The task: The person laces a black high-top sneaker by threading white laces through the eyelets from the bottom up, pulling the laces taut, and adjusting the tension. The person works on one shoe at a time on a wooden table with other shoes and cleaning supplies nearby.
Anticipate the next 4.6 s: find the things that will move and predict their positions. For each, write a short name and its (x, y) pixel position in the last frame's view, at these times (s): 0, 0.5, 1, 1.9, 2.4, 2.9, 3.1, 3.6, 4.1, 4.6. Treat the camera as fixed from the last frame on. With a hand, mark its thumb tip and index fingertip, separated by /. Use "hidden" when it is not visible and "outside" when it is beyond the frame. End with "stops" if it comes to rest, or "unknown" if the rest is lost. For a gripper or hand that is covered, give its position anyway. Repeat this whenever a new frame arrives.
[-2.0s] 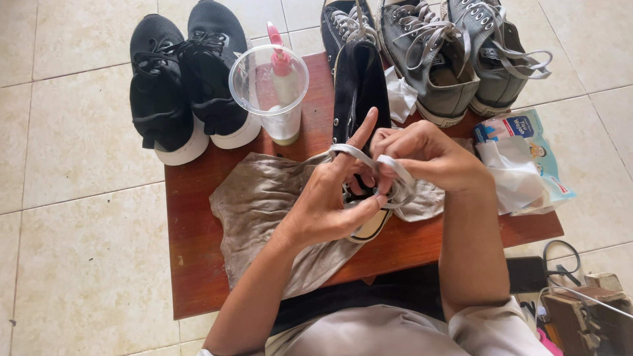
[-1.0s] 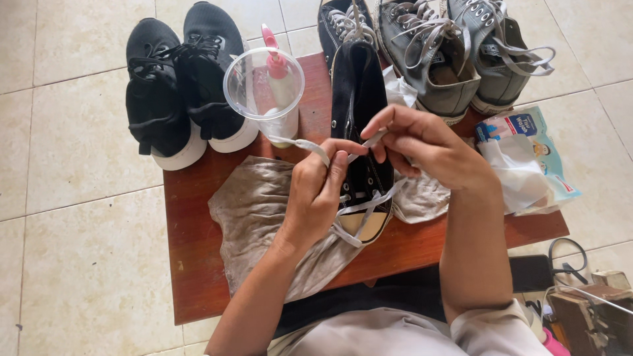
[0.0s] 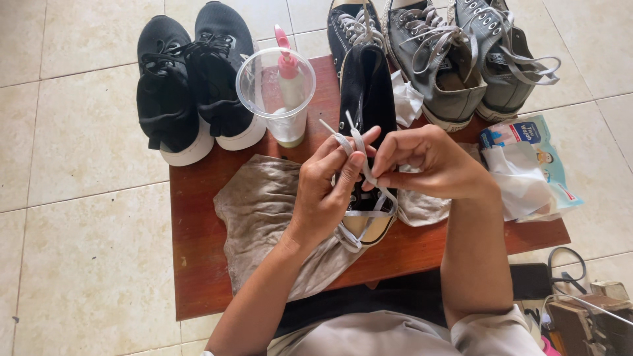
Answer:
white shoelace: (368, 173) (373, 174) (375, 176) (382, 173) (387, 169) (384, 131) (391, 96) (416, 134) (400, 159) (397, 158)
left hand: (359, 152)/(375, 133) (377, 159)/(387, 166) (384, 168)/(373, 189) (390, 173)/(373, 198) (389, 176)/(391, 199) (388, 151)/(402, 169) (400, 124)/(419, 127) (385, 134)/(406, 115) (356, 207)/(361, 194) (351, 196)/(349, 190)
right hand: (374, 184)/(371, 173) (380, 148)/(372, 134) (370, 147)/(374, 154) (377, 136)/(370, 141) (395, 123)/(389, 134) (395, 159)/(387, 169) (391, 222)/(373, 205) (445, 136)/(423, 166) (444, 125)/(420, 158) (442, 133)/(415, 165)

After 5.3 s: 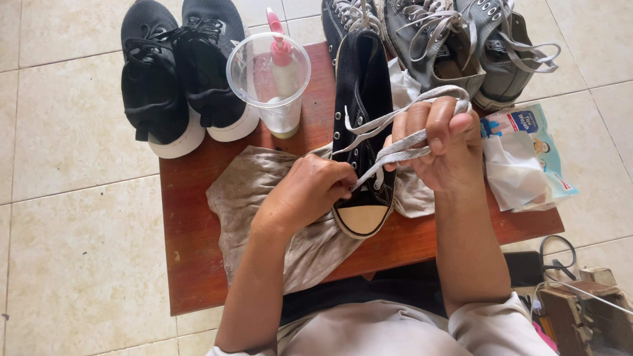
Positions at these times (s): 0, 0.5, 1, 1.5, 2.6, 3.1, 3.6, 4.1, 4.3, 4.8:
white shoelace: (398, 148) (398, 148) (399, 146) (401, 147) (399, 156) (391, 162) (401, 179) (399, 141) (428, 121) (397, 159)
black high-top sneaker: (363, 133) (363, 133) (363, 133) (363, 133) (363, 133) (363, 133) (363, 133) (366, 125) stops
left hand: (351, 197)/(350, 185) (348, 184)/(350, 183) (355, 182)/(355, 177) (367, 191)/(362, 175) (317, 244)/(343, 239) (313, 205)/(320, 204) (337, 171)/(297, 186) (364, 190)/(351, 170) (361, 194)/(353, 175) (377, 174)/(384, 127)
right hand: (466, 114)/(435, 149) (479, 119)/(442, 152) (481, 119)/(443, 153) (482, 120)/(444, 154) (493, 44)/(453, 102) (448, 98)/(420, 123) (467, 89)/(449, 150) (467, 98)/(434, 127) (505, 91)/(478, 108) (425, 164)/(385, 173)

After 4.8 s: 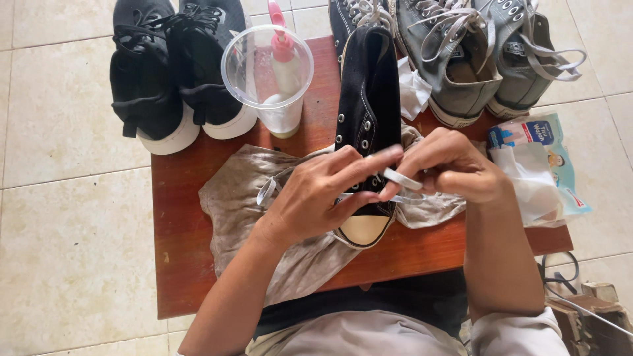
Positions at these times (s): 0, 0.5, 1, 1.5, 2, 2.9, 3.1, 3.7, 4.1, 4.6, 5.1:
white shoelace: (401, 180) (395, 193) (381, 195) (373, 184) (378, 186) (384, 193) (385, 193) (369, 194) (366, 194) (351, 195) (350, 190)
left hand: (378, 194)/(388, 144) (362, 209)/(357, 190) (373, 181)/(376, 172) (364, 173)/(366, 169) (367, 173)/(367, 165) (373, 192)/(358, 152) (370, 188)/(360, 148) (339, 178)/(344, 153) (340, 178)/(346, 151) (340, 185)/(351, 163) (323, 170)/(336, 151)
right hand: (431, 188)/(387, 193) (472, 187)/(454, 208) (391, 190)/(380, 190) (383, 184)/(377, 179) (375, 182)/(373, 175) (383, 184)/(379, 184) (381, 184)/(377, 184) (371, 188)/(365, 188) (367, 187)/(365, 190) (363, 185)/(359, 189) (358, 177)/(364, 175)

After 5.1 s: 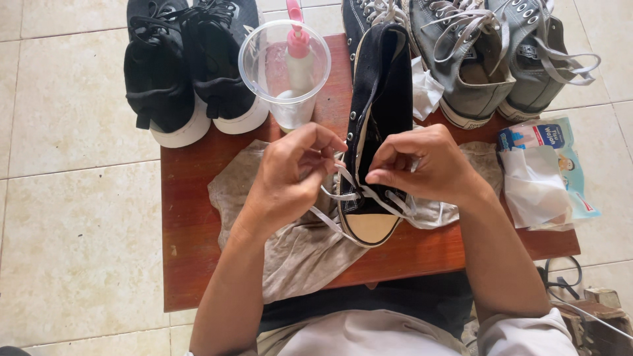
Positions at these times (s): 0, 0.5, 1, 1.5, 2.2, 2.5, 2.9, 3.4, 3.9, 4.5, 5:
left hand: (331, 167)/(345, 148) (338, 174)/(349, 167) (320, 182)/(307, 186) (347, 191)/(343, 181) (341, 186)/(340, 161) (336, 190)/(326, 183) (315, 188)/(320, 166) (341, 186)/(337, 182) (346, 186)/(346, 174) (336, 187)/(337, 176) (336, 213)/(326, 203)
right hand: (366, 175)/(372, 173) (364, 166)/(362, 159) (370, 196)/(376, 191) (367, 184)/(373, 185) (368, 175)/(374, 180) (369, 174)/(374, 181) (370, 176)/(377, 185) (374, 191)/(374, 188) (375, 186)/(373, 184) (375, 186)/(372, 183) (377, 176)/(372, 178)

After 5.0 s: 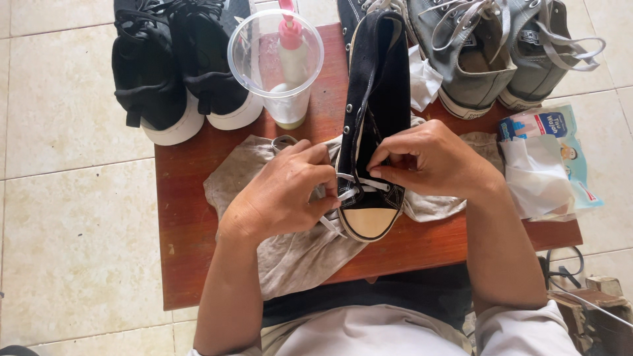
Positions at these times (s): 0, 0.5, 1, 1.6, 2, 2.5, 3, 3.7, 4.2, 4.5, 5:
white shoelace: (354, 186) (364, 184) (365, 185) (362, 196) (363, 192) (359, 190) (358, 190) (367, 187) (368, 177) stops
left hand: (334, 207)/(324, 198) (352, 208)/(349, 196) (361, 212)/(358, 205) (370, 206)/(376, 198) (368, 201)/(371, 192) (369, 194)/(369, 192) (367, 198)/(370, 194) (367, 198)/(364, 190) (356, 201)/(361, 177) (360, 193)/(374, 182) (354, 211)/(368, 205)
right hand: (375, 169)/(370, 171) (374, 173)/(371, 175) (373, 178)/(368, 179) (372, 202)/(374, 199) (371, 191)/(370, 191) (369, 185)/(368, 185) (368, 184)/(365, 182) (371, 195)/(381, 195) (372, 190)/(381, 191) (376, 189)/(388, 190) (375, 184)/(394, 183)

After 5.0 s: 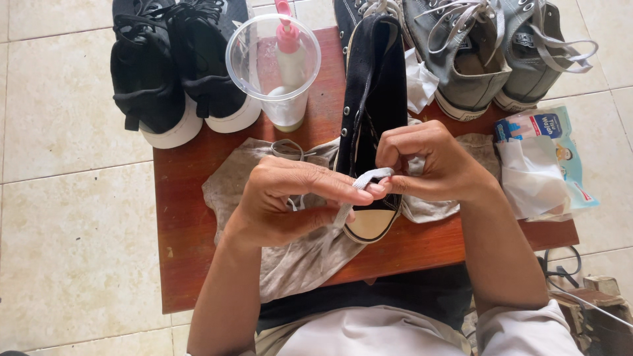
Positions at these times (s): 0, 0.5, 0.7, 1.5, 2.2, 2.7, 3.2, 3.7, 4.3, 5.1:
white shoelace: (364, 180) (364, 180) (355, 168) (359, 172) (357, 188) (361, 177) (362, 188) (375, 185) stops
left hand: (350, 211)/(364, 204) (353, 204)/(358, 200) (350, 194)/(356, 187) (342, 212)/(354, 199) (353, 176)/(362, 181) (345, 221)/(334, 215) (382, 184)/(374, 164) (366, 169)/(375, 167) (358, 166)/(368, 163) (366, 170)/(368, 168)
right hand: (371, 184)/(391, 183) (372, 187)/(392, 184) (374, 195)/(389, 190) (373, 155)/(365, 164) (354, 197)/(356, 198) (411, 121)/(401, 123) (372, 165)/(375, 158) (393, 142)/(391, 149) (372, 169)/(371, 163) (393, 168)/(389, 159)

